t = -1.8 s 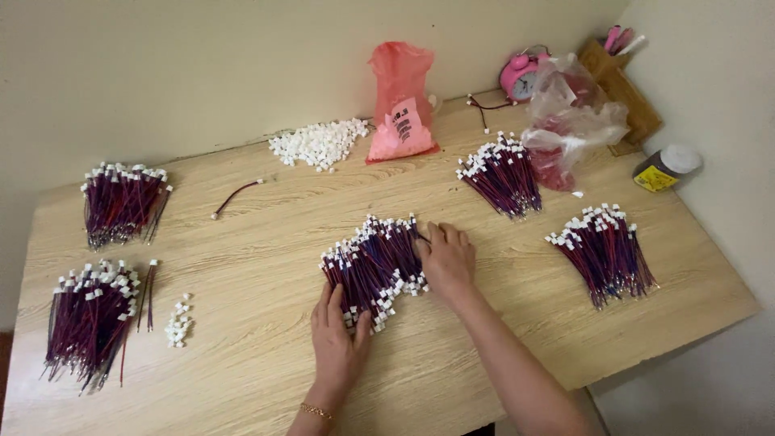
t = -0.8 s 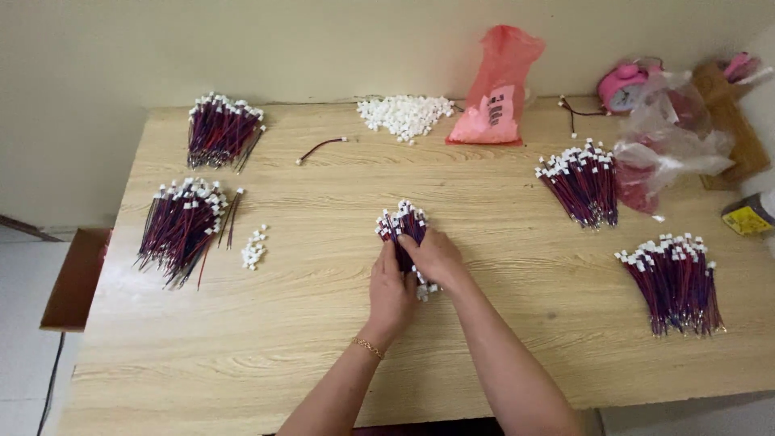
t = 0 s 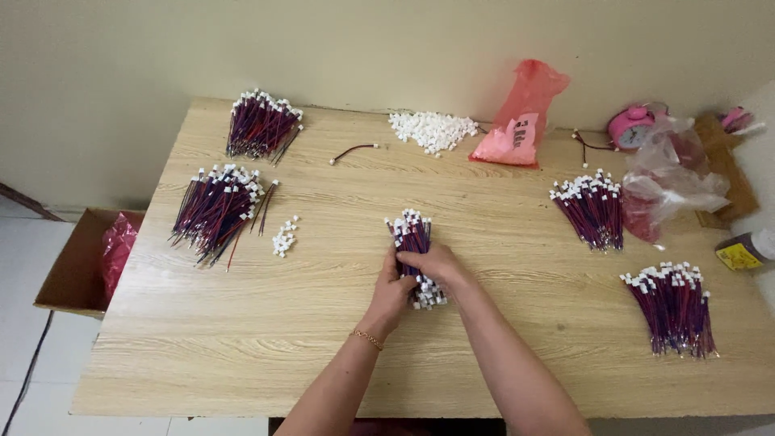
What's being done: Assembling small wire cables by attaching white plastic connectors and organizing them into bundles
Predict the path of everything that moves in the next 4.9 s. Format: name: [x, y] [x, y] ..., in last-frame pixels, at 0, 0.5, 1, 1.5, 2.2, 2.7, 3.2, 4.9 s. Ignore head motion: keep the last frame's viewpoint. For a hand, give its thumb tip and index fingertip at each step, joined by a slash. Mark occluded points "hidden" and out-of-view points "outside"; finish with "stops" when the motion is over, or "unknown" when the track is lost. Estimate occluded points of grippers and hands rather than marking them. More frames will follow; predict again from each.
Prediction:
bundle of red and blue wires with white connectors: [415, 257] [415, 252] [413, 262] [415, 270] [412, 266] [414, 274] [415, 377] [407, 409]
left hand: [417, 283]/[399, 238] [419, 291]/[400, 233] [431, 294]/[406, 237] [421, 294]/[406, 243] [422, 298]/[399, 238] [430, 300]/[415, 249] [416, 392]/[450, 352] [400, 422]/[435, 414]
right hand: [392, 258]/[407, 258] [400, 268]/[407, 258] [394, 285]/[410, 246] [403, 301]/[419, 236] [396, 286]/[408, 254] [397, 290]/[422, 240] [451, 277]/[447, 247] [387, 375]/[371, 363]

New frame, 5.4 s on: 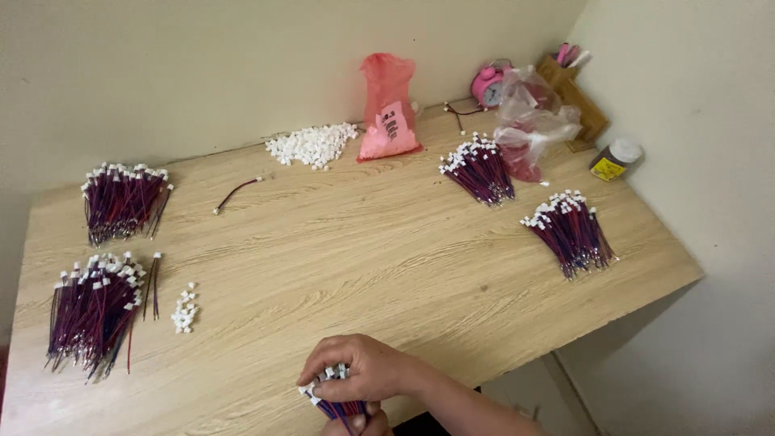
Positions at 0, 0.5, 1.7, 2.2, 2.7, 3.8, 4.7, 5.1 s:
bundle of red and blue wires with white connectors: [343, 409] [340, 380] [331, 293] [307, 297] [281, 274] [291, 282] [301, 288] [287, 284]
right hand: [316, 392]/[302, 383] [326, 358]/[302, 333] [343, 240]/[333, 241] [357, 217]/[352, 212] [424, 90]/[419, 85] [410, 100]/[408, 103] [377, 120]/[377, 122] [323, 231]/[326, 231]

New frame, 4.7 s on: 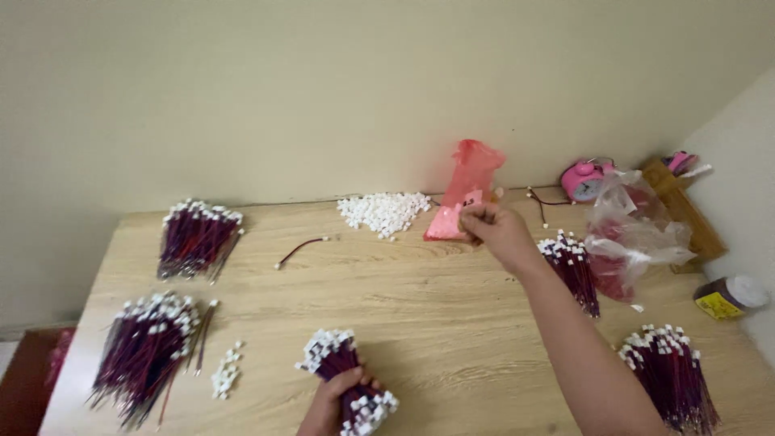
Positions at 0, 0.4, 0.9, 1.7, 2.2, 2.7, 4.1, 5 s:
bundle of red and blue wires with white connectors: [346, 380] [345, 422] outside outside outside outside outside outside
thin yellow rubber band: hidden [384, 365] [371, 405] outside outside outside hidden hidden
left hand: [360, 371]/[363, 362] [378, 406]/[372, 392] outside outside outside outside [315, 434]/[322, 416] outside/[329, 429]
right hand: [462, 220]/[463, 223] [392, 357]/[396, 358] outside/[364, 434] outside outside outside outside/[376, 406] outside/[363, 414]

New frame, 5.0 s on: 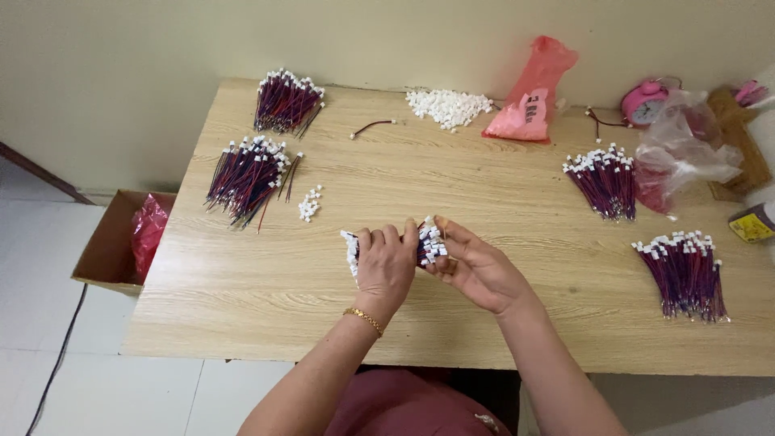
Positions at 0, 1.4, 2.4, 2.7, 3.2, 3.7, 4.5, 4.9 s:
bundle of red and blue wires with white connectors: [397, 249] [399, 242] [386, 250] [423, 275] [460, 282] [415, 308] [401, 291] [419, 356]
thin yellow rubber band: hidden [427, 235] hidden hidden [461, 279] [439, 280] [401, 283] [421, 352]
left hand: [403, 239]/[409, 223] [410, 235]/[415, 214] [396, 247]/[389, 244] [426, 272]/[417, 266] [397, 288]/[396, 258] [442, 314]/[437, 303] [395, 260]/[427, 259] [428, 344]/[454, 315]
right hand: [447, 243]/[433, 221] [439, 274]/[430, 234] [434, 262]/[427, 240] [400, 258]/[449, 205] [447, 259]/[467, 230] [524, 195]/[482, 151] [501, 145]/[434, 149] [390, 274]/[359, 296]

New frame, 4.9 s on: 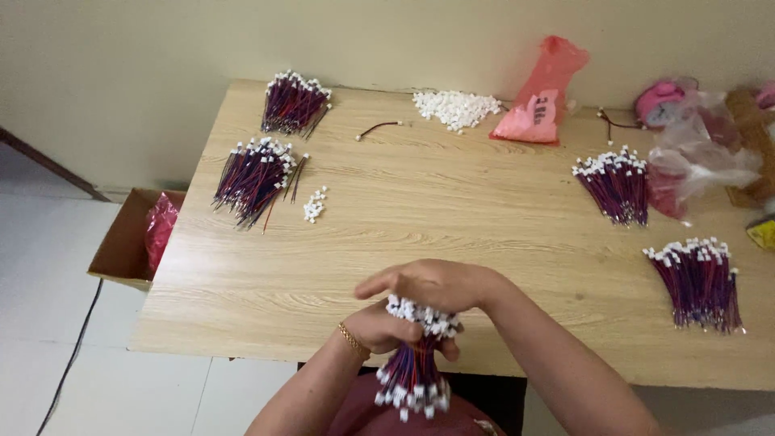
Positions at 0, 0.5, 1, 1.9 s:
bundle of red and blue wires with white connectors: [417, 355] [373, 252] [378, 244] [417, 229]
thin yellow rubber band: [418, 351] hidden hidden [417, 222]
left hand: [424, 344]/[453, 315] [398, 261]/[390, 228] [378, 225]/[390, 221] [361, 206]/[366, 198]
right hand: [384, 274]/[356, 295] [489, 216]/[455, 222] [441, 243]/[431, 230] [442, 240]/[427, 232]

